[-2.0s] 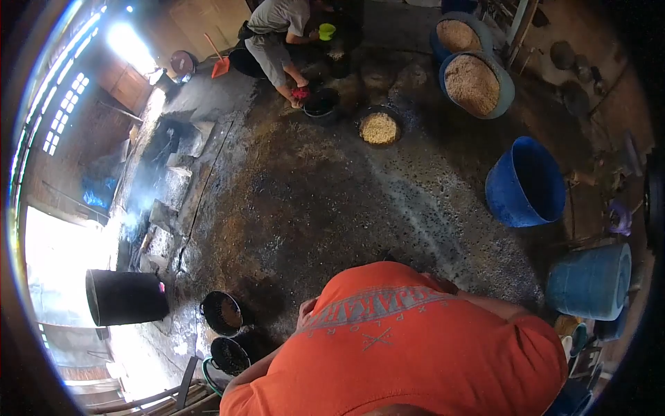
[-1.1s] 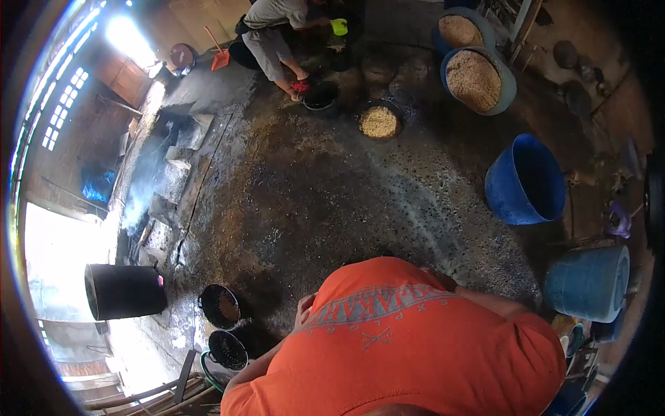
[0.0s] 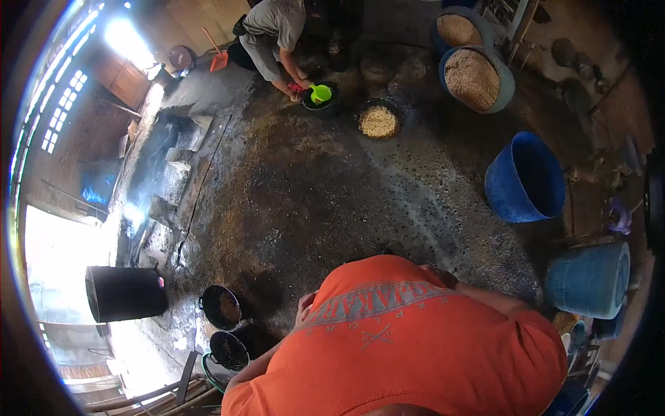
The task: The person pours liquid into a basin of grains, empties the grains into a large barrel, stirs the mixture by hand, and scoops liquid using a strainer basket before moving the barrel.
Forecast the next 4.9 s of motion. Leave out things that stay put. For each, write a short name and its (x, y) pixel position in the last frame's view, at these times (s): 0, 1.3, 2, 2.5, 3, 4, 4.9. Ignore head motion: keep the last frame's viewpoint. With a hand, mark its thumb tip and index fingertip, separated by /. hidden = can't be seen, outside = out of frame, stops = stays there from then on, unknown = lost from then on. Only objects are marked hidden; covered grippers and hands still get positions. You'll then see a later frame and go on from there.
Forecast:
left hand: (312, 306)/(314, 292) (313, 300)/(314, 283) (268, 304)/(253, 221) (212, 404)/(292, 412) (193, 391)/(260, 397) (289, 277)/(295, 289) (291, 216)/(287, 226)
right hand: (424, 279)/(416, 266) (426, 283)/(418, 265) (448, 258)/(455, 260) (449, 265)/(451, 270) (452, 269)/(453, 277) (433, 258)/(438, 264) (420, 214)/(418, 222)

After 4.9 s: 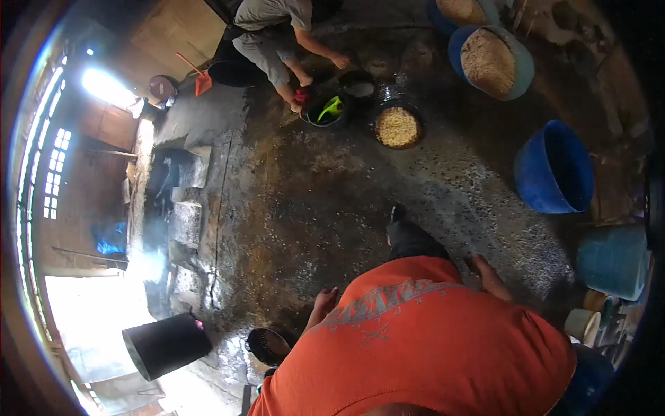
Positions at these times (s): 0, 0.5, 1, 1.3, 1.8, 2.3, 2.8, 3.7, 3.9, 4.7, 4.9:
black bucket with wire handle: (357, 85) (357, 85) (357, 85) (357, 85) (359, 83) (366, 79) (366, 78) (369, 89) (371, 95) (371, 89) (371, 89)
left hand: (336, 283)/(334, 291) (325, 179)/(321, 180) (354, 85)/(351, 85) (344, 77)/(336, 76) (352, 63)/(347, 68) (363, 68)/(358, 72) (358, 65)/(358, 68) (353, 83)/(353, 82) (351, 93)/(351, 91) (370, 85)/(368, 85) (382, 102)/(382, 95)
right hand: (469, 250)/(467, 256) (460, 146)/(463, 151) (425, 214)/(420, 218) (389, 169)/(386, 180) (384, 120)/(389, 123) (388, 135)/(395, 137) (384, 119)/(387, 124) (384, 123)/(388, 125) (378, 136)/(381, 140) (380, 122)/(378, 129) (372, 136)/(377, 139)

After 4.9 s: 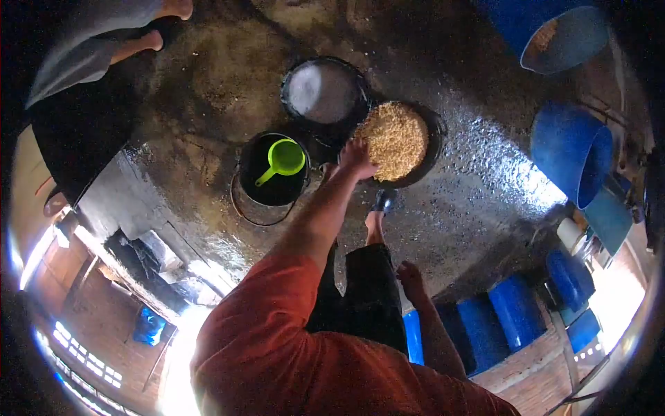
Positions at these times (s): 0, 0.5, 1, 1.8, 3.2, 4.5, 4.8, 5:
black bucket with wire handle: (324, 94) (324, 94) (341, 103) (415, 205) (428, 240) (342, 169) (279, 121) (267, 149)
black strainer basket of grains: (395, 141) (395, 141) (395, 141) (395, 141) (395, 141) (455, 206) (430, 255) (430, 255)
left hand: (379, 162)/(368, 134) (384, 146)/(366, 138) (395, 148)/(376, 134) (450, 241)/(432, 233) (442, 304)/(435, 298) (364, 255)/(351, 249) (271, 222)/(264, 204) (229, 256)/(228, 235)
right hand: (397, 271)/(400, 261) (407, 277)/(407, 273) (421, 266)/(418, 263) (433, 238)/(438, 234) (452, 279)/(442, 279) (420, 187)/(423, 189) (357, 211)/(360, 216) (259, 242)/(262, 243)

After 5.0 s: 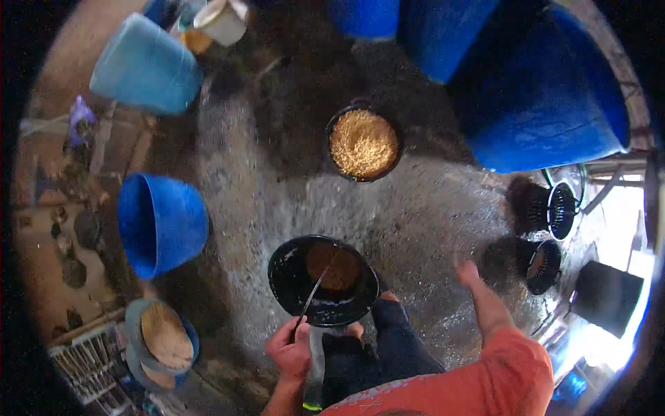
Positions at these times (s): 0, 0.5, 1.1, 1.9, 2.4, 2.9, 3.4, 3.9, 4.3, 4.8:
black bucket with wire handle: (323, 280) (236, 367) hidden outside hidden hidden hidden hidden hidden hidden
left hand: (307, 322)/(305, 319) (161, 281)/(273, 275) unknown
right hand: (455, 266)/(458, 262) (487, 283)/(500, 272) unknown

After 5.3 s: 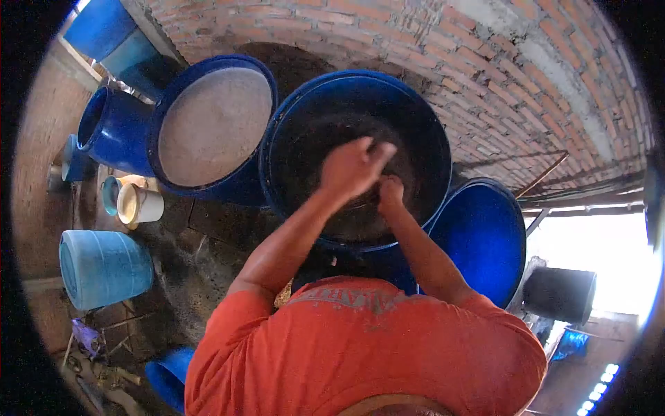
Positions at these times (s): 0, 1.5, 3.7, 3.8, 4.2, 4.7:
black bucket with wire handle: (355, 172) (469, 131) (421, 266) (439, 273) (485, 287) outside
left hand: (387, 151)/(373, 150) (319, 353)/(323, 201) (365, 395)/(340, 386) (344, 408)/(317, 403) (316, 406)/(301, 402) (257, 414)/(269, 406)
right hand: (377, 178)/(383, 171) (534, 144)/(548, 147) (431, 252)/(429, 250) (448, 274)/(450, 268) (514, 313)/(511, 303) outside

